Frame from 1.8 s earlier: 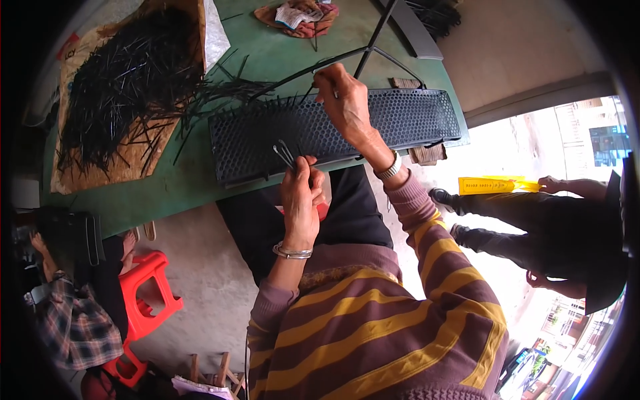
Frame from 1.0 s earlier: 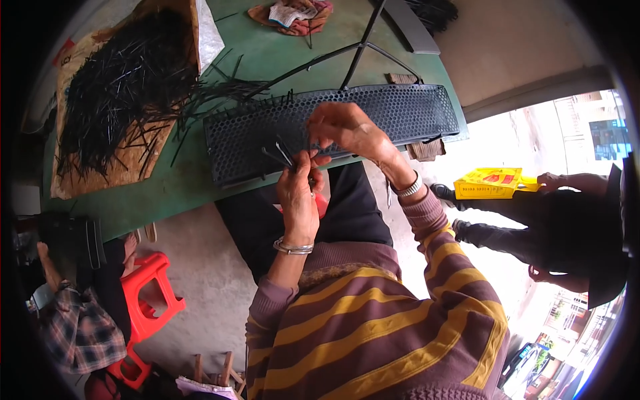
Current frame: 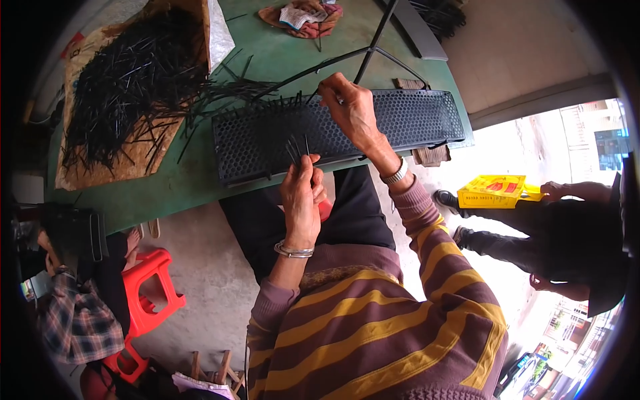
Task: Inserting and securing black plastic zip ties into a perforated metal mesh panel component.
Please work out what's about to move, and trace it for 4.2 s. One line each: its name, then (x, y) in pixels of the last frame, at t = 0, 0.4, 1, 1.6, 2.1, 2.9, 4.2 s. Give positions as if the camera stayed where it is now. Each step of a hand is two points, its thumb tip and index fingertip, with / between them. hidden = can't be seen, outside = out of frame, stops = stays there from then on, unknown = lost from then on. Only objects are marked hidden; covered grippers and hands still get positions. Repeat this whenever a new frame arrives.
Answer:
small bunch of black plastic ties: (297, 151) (301, 149) (304, 149) (313, 157) (310, 144) (314, 146) hidden
black plastic tie: hidden hidden hidden (320, 143) (327, 89) (319, 98) hidden
left hand: (303, 155)/(318, 159) (306, 157)/(323, 160) (313, 154)/(327, 152) (318, 151)/(334, 151) (316, 149)/(336, 151) (319, 149)/(340, 150) (334, 151)/(349, 160)
right hand: (325, 86)/(325, 86) (316, 99)/(320, 98) (335, 76)/(337, 75) (321, 131)/(319, 131) (339, 74)/(340, 72) (325, 119)/(325, 114) (330, 140)/(328, 137)

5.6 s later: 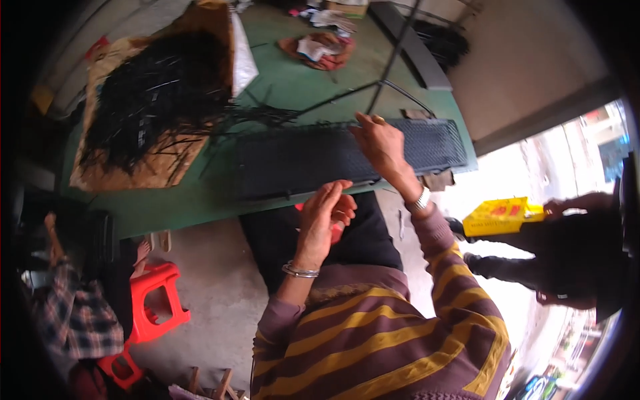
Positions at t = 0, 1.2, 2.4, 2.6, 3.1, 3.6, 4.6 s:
thick bundle of black plastic ties: hidden (211, 117) (209, 106) (208, 100) (205, 97) (209, 105) (222, 90)
left hand: (331, 183)/(345, 185) (193, 110)/(202, 115) (190, 93)/(197, 99) (186, 83)/(192, 89) (181, 84)/(188, 88) (195, 84)/(206, 80) (236, 109)/(207, 96)
right hand: (350, 126)/(354, 116) (202, 110)/(218, 95) (206, 98)/(206, 77) (212, 109)/(215, 85) (252, 88)/(253, 84) (214, 93)/(211, 83) (200, 65)/(202, 73)

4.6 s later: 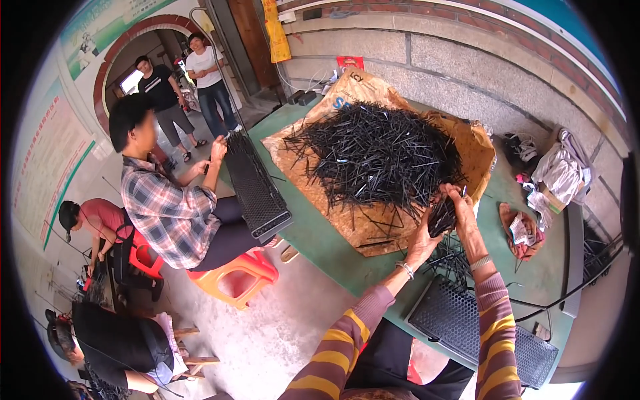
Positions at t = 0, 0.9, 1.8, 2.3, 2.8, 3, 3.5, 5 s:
thick bundle of black plastic ties: (442, 215) (433, 226) (410, 224) (416, 239) (413, 232) (413, 224) (406, 231) (405, 222)
left hand: (438, 235)/(426, 207) (429, 208)/(436, 210) (419, 233)/(411, 218) (426, 244)/(417, 231) (421, 243)/(416, 234) (417, 237)/(411, 235) (414, 219)/(416, 219) (412, 234)/(405, 222)
right hand: (444, 185)/(438, 189) (443, 184)/(436, 195) (399, 219)/(408, 205) (410, 222)/(412, 213) (412, 255)/(419, 268) (415, 252)/(417, 263) (416, 235)/(424, 236) (390, 239)/(414, 213)

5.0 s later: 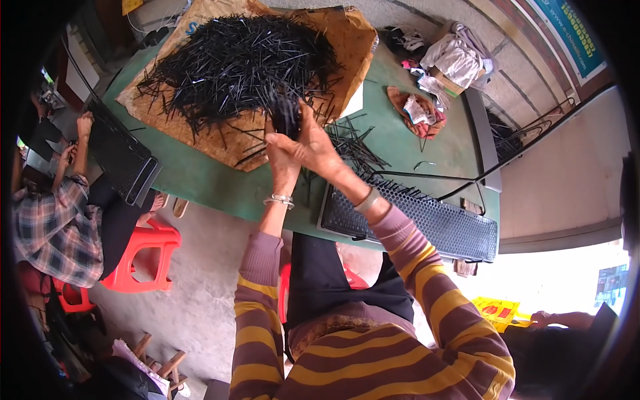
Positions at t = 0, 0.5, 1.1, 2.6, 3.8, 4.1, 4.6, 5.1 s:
thick bundle of black plastic ties: (286, 118) (289, 141) (285, 168) (288, 150) (261, 176) (246, 183) (337, 207) (384, 248)
black plastic tie: hidden hidden hidden hidden hidden hidden (429, 181) (434, 199)
left hand: (298, 130)/(286, 120) (300, 153)/(286, 146) (304, 161)/(281, 146) (307, 150)/(300, 151) (272, 172)/(264, 168) (248, 162)/(250, 165) (349, 202)/(350, 198) (399, 249)/(394, 259)
right hand: (272, 139)/(294, 106) (271, 143)/(280, 130) (277, 148)/(277, 147) (302, 130)/(298, 129) (290, 182)/(291, 179) (280, 176)/(282, 173) (444, 161)/(444, 150) (448, 198)/(449, 196)

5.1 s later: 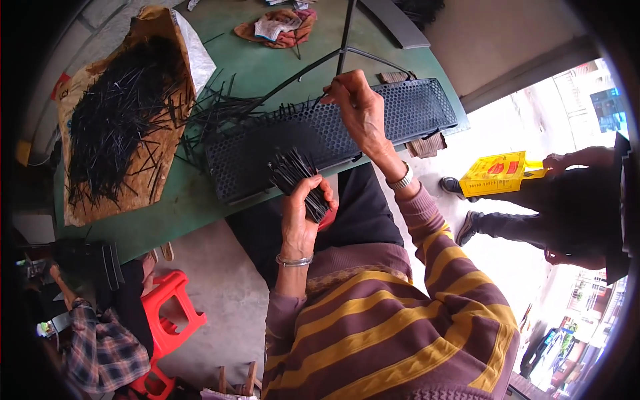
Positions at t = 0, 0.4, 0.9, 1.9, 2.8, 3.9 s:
thick bundle of black plastic ties: (299, 183) (316, 179) (315, 176) (317, 170) stops
left hand: (316, 175)/(319, 187) (331, 172)/(332, 178) (331, 169)/(332, 179) (331, 159)/(333, 162) (331, 159)/(333, 162) (336, 156)/(338, 161)
right hand: (336, 87)/(336, 85) (341, 87)/(340, 86) (333, 92)/(335, 91) (356, 83)/(357, 81) (329, 100)/(334, 95) (337, 105)/(339, 105)

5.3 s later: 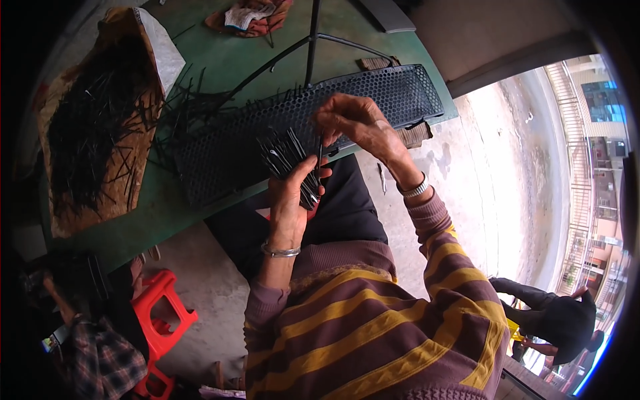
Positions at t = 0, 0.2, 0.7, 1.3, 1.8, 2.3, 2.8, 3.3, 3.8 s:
black plastic tie: (320, 152) (326, 98) (317, 79) stops
right hand: (323, 114)/(321, 119) (341, 78)/(337, 77) (331, 66)/(329, 64) (335, 69)/(330, 66) (327, 69)/(320, 66) (323, 69)/(317, 68) (319, 72)/(313, 71) (323, 74)/(321, 73) (323, 70)/(319, 70)

